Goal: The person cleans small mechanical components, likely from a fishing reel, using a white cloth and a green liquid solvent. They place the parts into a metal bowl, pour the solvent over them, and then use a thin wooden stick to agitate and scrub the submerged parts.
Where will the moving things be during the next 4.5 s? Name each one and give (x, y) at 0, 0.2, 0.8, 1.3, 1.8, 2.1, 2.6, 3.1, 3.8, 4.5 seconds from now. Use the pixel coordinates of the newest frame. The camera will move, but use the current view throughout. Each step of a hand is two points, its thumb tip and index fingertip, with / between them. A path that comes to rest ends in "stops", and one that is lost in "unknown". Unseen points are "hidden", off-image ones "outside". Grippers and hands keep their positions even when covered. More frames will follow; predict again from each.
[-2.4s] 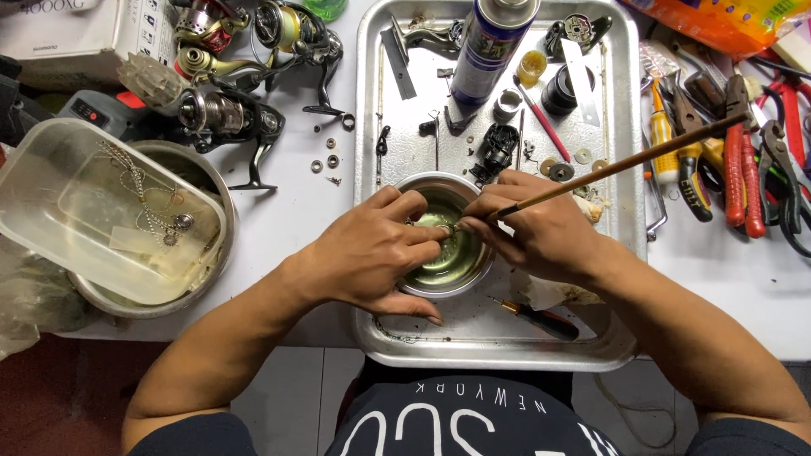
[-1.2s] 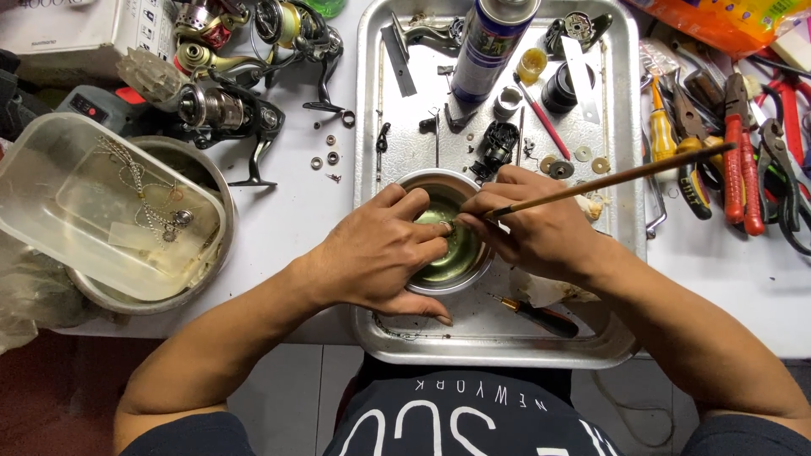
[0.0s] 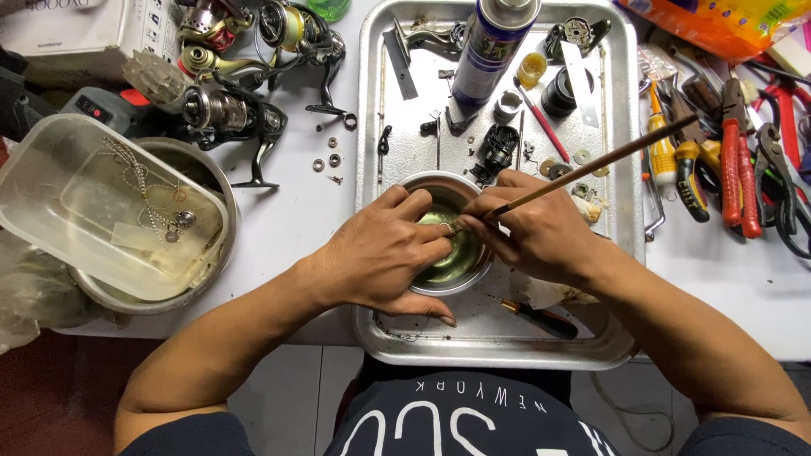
left hand: (453, 318)/(432, 254) (453, 318)/(432, 254) (451, 320)/(433, 253) (451, 320)/(433, 253) (452, 317)/(435, 252) (451, 318)/(434, 252) (446, 320)/(430, 252) (448, 336)/(431, 265) (448, 329)/(428, 258) (449, 327)/(424, 260)

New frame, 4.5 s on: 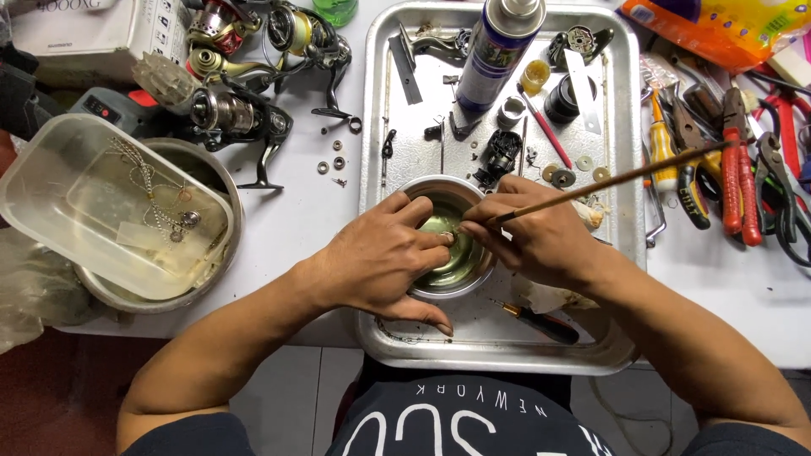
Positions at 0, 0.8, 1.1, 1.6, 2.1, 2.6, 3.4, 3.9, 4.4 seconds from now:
long thin wooden-handled brush: (594, 186) (586, 172) (581, 170) (584, 176) (591, 173) (603, 191) (586, 176) (593, 182) (591, 186)

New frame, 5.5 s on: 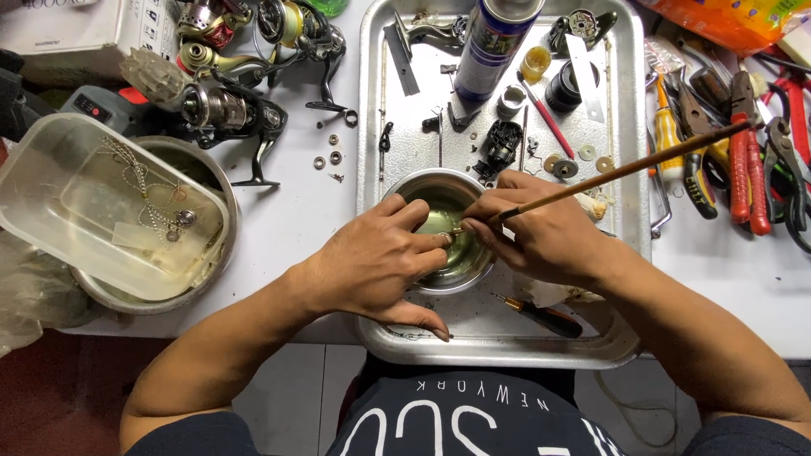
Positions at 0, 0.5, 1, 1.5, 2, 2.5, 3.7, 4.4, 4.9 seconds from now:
long thin wooden-handled brush: (603, 177) (589, 163) (595, 162) (586, 164) (593, 157) (586, 164) (574, 158) (577, 165) (589, 158)

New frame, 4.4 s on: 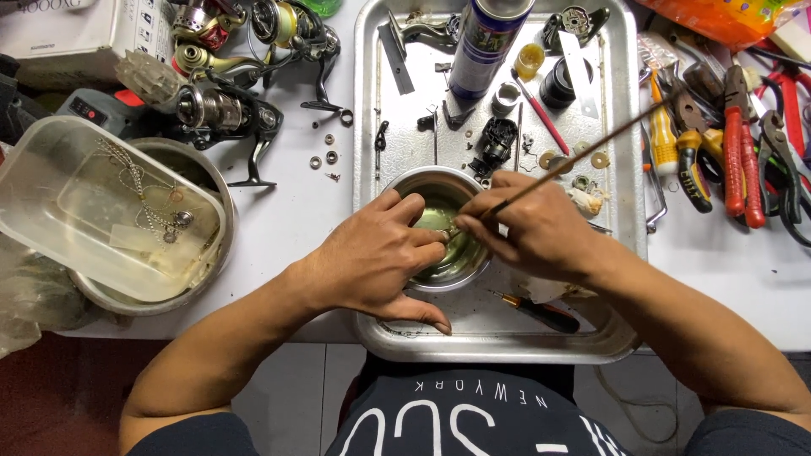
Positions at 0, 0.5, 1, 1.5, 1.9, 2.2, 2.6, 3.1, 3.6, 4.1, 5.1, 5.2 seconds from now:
long thin wooden-handled brush: (572, 160) (583, 153) (581, 161) (574, 159) (587, 167) (597, 149) (596, 153) (601, 144) (605, 165) (592, 162) (593, 164) (591, 150)

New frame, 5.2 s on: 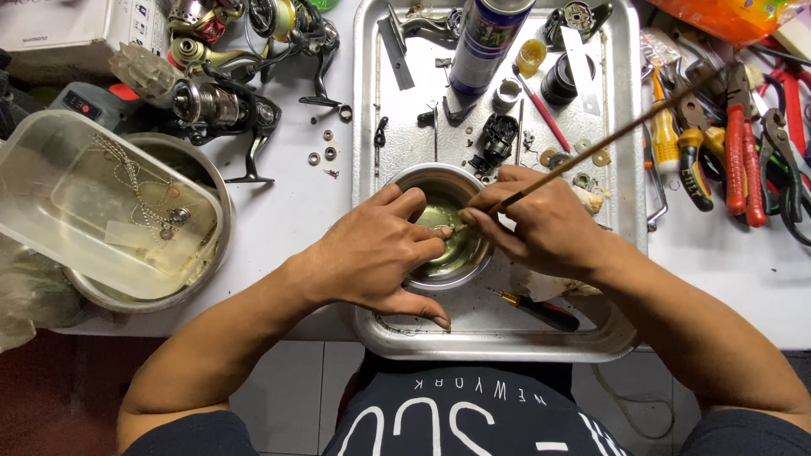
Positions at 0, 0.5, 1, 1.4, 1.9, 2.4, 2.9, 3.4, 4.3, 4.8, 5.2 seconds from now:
long thin wooden-handled brush: (593, 148) (611, 171) (611, 168) (592, 172) (580, 173) (603, 187) (602, 185) (593, 183) (609, 171) (592, 207) (592, 196)

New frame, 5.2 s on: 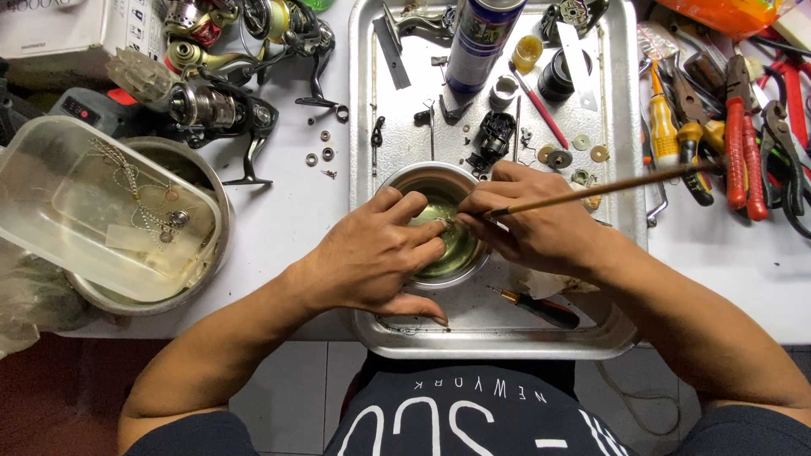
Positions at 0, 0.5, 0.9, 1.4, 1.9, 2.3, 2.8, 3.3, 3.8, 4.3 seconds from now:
long thin wooden-handled brush: (588, 193) (587, 173) (578, 168) (575, 179) (631, 136) (594, 155) (619, 158) (620, 170) (604, 164) (592, 162)
left hand: (447, 326)/(420, 247) (452, 332)/(424, 248) (456, 339)/(425, 251) (457, 339)/(424, 252) (445, 325)/(418, 248) (443, 320)/(414, 248) (444, 319)/(412, 248) (433, 309)/(408, 245) (446, 324)/(417, 250) (446, 324)/(419, 250)
right hand: (460, 222)/(468, 218) (459, 221)/(464, 221) (459, 222)/(466, 220) (458, 224)/(469, 225) (472, 201)/(477, 200) (460, 209)/(465, 210) (462, 216)/(464, 212) (461, 218)/(463, 207) (461, 220)/(464, 214) (460, 219)/(464, 214)

